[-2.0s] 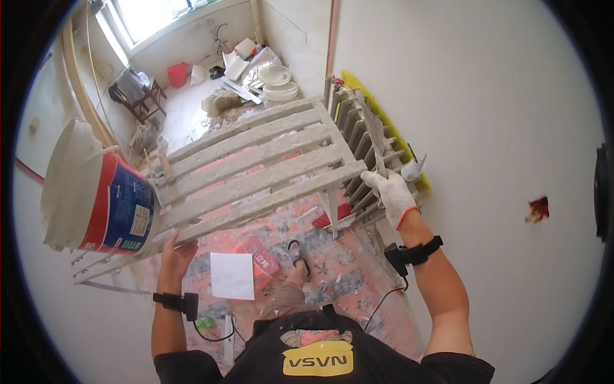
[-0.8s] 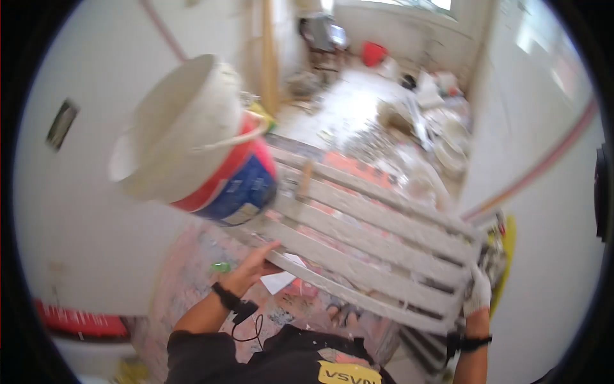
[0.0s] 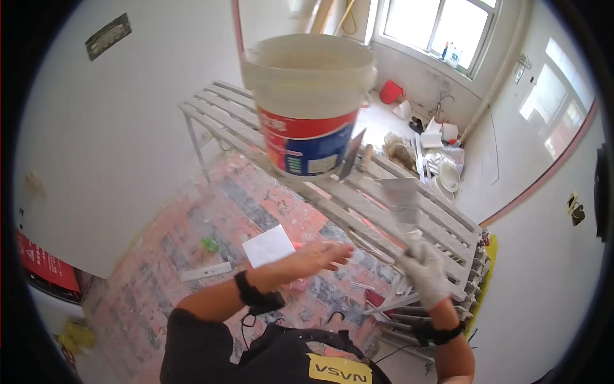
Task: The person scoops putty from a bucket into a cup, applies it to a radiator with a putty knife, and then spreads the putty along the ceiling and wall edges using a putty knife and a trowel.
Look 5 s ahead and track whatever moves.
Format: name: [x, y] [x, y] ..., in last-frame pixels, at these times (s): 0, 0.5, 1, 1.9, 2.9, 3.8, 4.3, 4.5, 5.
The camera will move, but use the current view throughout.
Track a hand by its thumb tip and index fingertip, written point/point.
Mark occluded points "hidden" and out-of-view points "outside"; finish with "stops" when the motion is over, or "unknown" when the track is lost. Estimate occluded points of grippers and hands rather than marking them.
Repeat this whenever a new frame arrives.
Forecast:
slatted metal work platform: [336, 187] [336, 187] [336, 187] [336, 187] [336, 187] [336, 187] [336, 187] [336, 187] [176, 47]
white bucket with red and blue label: [309, 108] [309, 108] [309, 108] [309, 108] [309, 108] [309, 108] [309, 108] [309, 108] [241, 57]
wide putty knife: [403, 209] [194, 229] [177, 259] [170, 266] [81, 220] [115, 134] [152, 93] [174, 92] [173, 113]
rectangular plastering trowel: [355, 156] [355, 156] [356, 156] [168, 248] [104, 199] [127, 129] [158, 96] [175, 96] [181, 109]
left hand: [345, 247]/[351, 252] [204, 255]/[215, 257] [189, 283]/[184, 284] [170, 287]/[170, 272] [79, 233]/[83, 235] [106, 146]/[110, 143] [137, 106]/[145, 98] [158, 94]/[168, 92] [195, 98]/[197, 106]
right hand: [403, 259]/[407, 253] [316, 248]/[319, 242] [372, 172]/[357, 167] [162, 261]/[165, 247] [97, 204]/[102, 202] [117, 134]/[122, 133] [150, 94]/[151, 97] [167, 97]/[170, 98] [176, 113]/[180, 114]

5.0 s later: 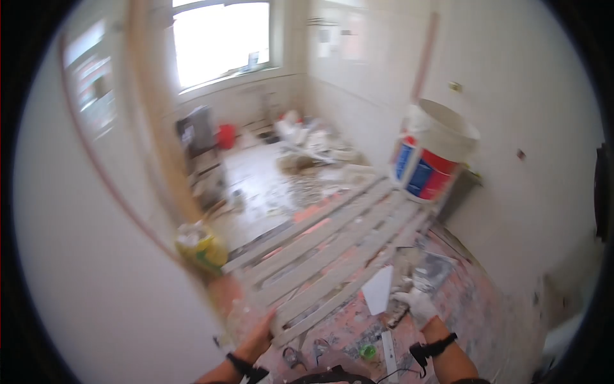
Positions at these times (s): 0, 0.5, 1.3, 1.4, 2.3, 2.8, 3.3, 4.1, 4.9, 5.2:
slatted metal work platform: [341, 245] [331, 264] [307, 260] [314, 254] [424, 296] [424, 296] [424, 296] [424, 296] [325, 269] [349, 266]
white bucket with red and blue label: [432, 152] [434, 164] [403, 175] [413, 170] [427, 167] [427, 167] [427, 167] [427, 167] [423, 180] [431, 177]
wide putty knife: [432, 274] [423, 282] [436, 274] [441, 275] [379, 285] [317, 287] [232, 283] [221, 267] [244, 259] [246, 263]
rectangular plastering trowel: [403, 280] [399, 295] [412, 282] [415, 283] [366, 290] [314, 292] [366, 258] [365, 261] [364, 260] [369, 258]
left hand: [272, 310]/[282, 311] [261, 330]/[259, 325] [262, 321]/[259, 323] [265, 323]/[257, 323] unknown
right hand: [396, 296]/[398, 289] [400, 290]/[401, 289] [410, 283]/[411, 281] [411, 285]/[414, 279] unknown

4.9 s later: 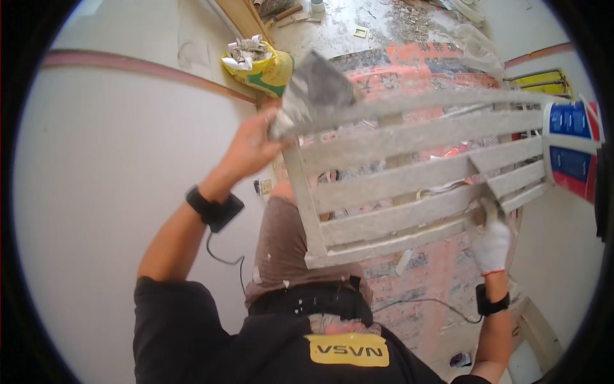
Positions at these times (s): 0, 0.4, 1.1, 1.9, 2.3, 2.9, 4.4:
slatted metal work platform: [436, 168] [457, 167] [449, 162] [449, 162] [449, 162] [449, 162] hidden
wide putty knife: [312, 96] [313, 103] [307, 106] outside hidden hidden hidden
rectangular plastering trowel: [487, 195] [493, 197] hidden [540, 231] [538, 236] hidden hidden
left hand: [291, 140]/[287, 119] [291, 141]/[287, 124] [285, 143]/[281, 124] [152, 1]/[154, 12] unknown
right hand: [473, 223]/[485, 201] [484, 226]/[490, 201] [547, 346]/[560, 329] [532, 232]/[531, 229] [531, 238]/[530, 235] unknown

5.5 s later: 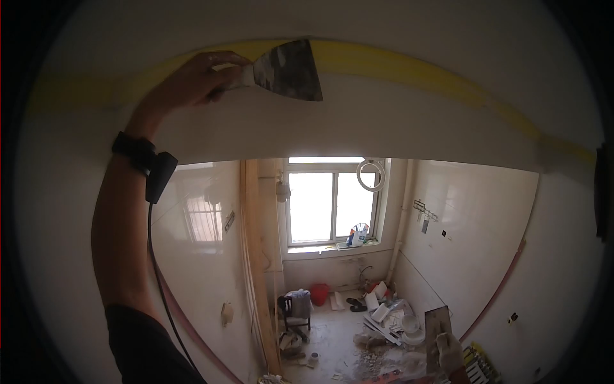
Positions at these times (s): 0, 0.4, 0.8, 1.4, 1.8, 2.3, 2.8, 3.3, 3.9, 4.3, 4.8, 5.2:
wide putty knife: [283, 72] [304, 69] [371, 71] [467, 99] [470, 112] [369, 111] [167, 220] [270, 326] [247, 260] [326, 99] [297, 64] [197, 78]
rectangular plastering trowel: [439, 341] [447, 340] [454, 328] [485, 332] [488, 335] [446, 327] [359, 340] [242, 341] [194, 327] [178, 363] outside outside
left hand: [242, 74]/[244, 66] [241, 77]/[267, 59] [340, 56]/[339, 40] [444, 88]/[453, 77] [458, 112]/[449, 104] [323, 136]/[303, 149] [169, 272]/[168, 268] [271, 362]/[260, 349] [195, 336]/[192, 335] [178, 365]/[174, 364] outside outside
right hand: [442, 336]/[437, 345] [447, 339]/[445, 340] [455, 327]/[452, 329] [483, 327]/[480, 328] [487, 335]/[482, 338] [439, 324]/[436, 327] [365, 343]/[362, 345] [258, 347]/[251, 349] [279, 280]/[270, 265] [374, 121]/[365, 97] [348, 70]/[329, 54] [243, 67]/[225, 55]

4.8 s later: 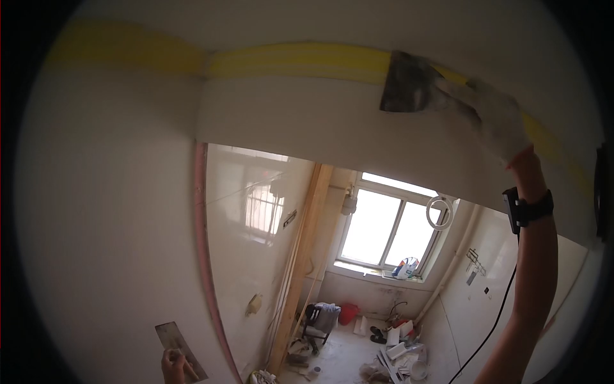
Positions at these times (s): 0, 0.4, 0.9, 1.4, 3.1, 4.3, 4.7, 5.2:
wide putty knife: [413, 84] [309, 71] [264, 67] [212, 68] [129, 67] [94, 82] [105, 95] [110, 155]
rectangular plastering trowel: [180, 353] [171, 365] [151, 370] [132, 374] outside outside outside outside
left hand: [181, 355]/[178, 353] [170, 366]/[170, 366] [154, 376]/[155, 376] outside unknown
right hand: [458, 103]/[444, 83] [359, 73]/[342, 57] [301, 67]/[289, 54] [239, 70]/[241, 56] [162, 79]/[152, 62] [126, 79]/[117, 69] [135, 92]/[122, 83] [134, 149]/[125, 144]

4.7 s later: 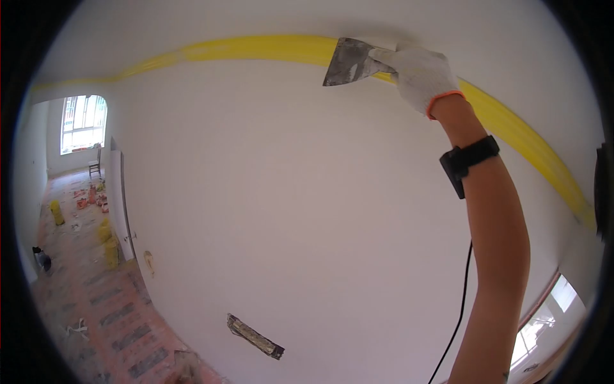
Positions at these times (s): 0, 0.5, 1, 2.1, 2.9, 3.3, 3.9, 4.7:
wide putty knife: [355, 62] [353, 132] [326, 76] [362, 30] [347, 31] [331, 29] [300, 27] [190, 49]
rectangular plastering trowel: [186, 366] [173, 335] [164, 305] [155, 314] [153, 314] [149, 308] [141, 318] hidden
left hand: [185, 370]/[188, 373] [204, 383]/outside [160, 306]/[163, 313] [153, 325]/[158, 329] [154, 322]/[159, 326] [149, 314]/[154, 321] [142, 322]/[143, 325] [109, 353]/[112, 354]
right hand: [402, 69]/[379, 54] [395, 143]/[381, 130] [361, 96]/[353, 75] [391, 64]/[394, 56] [370, 61]/[379, 53] [363, 55]/[366, 48] [326, 49]/[330, 44] [203, 56]/[210, 52]

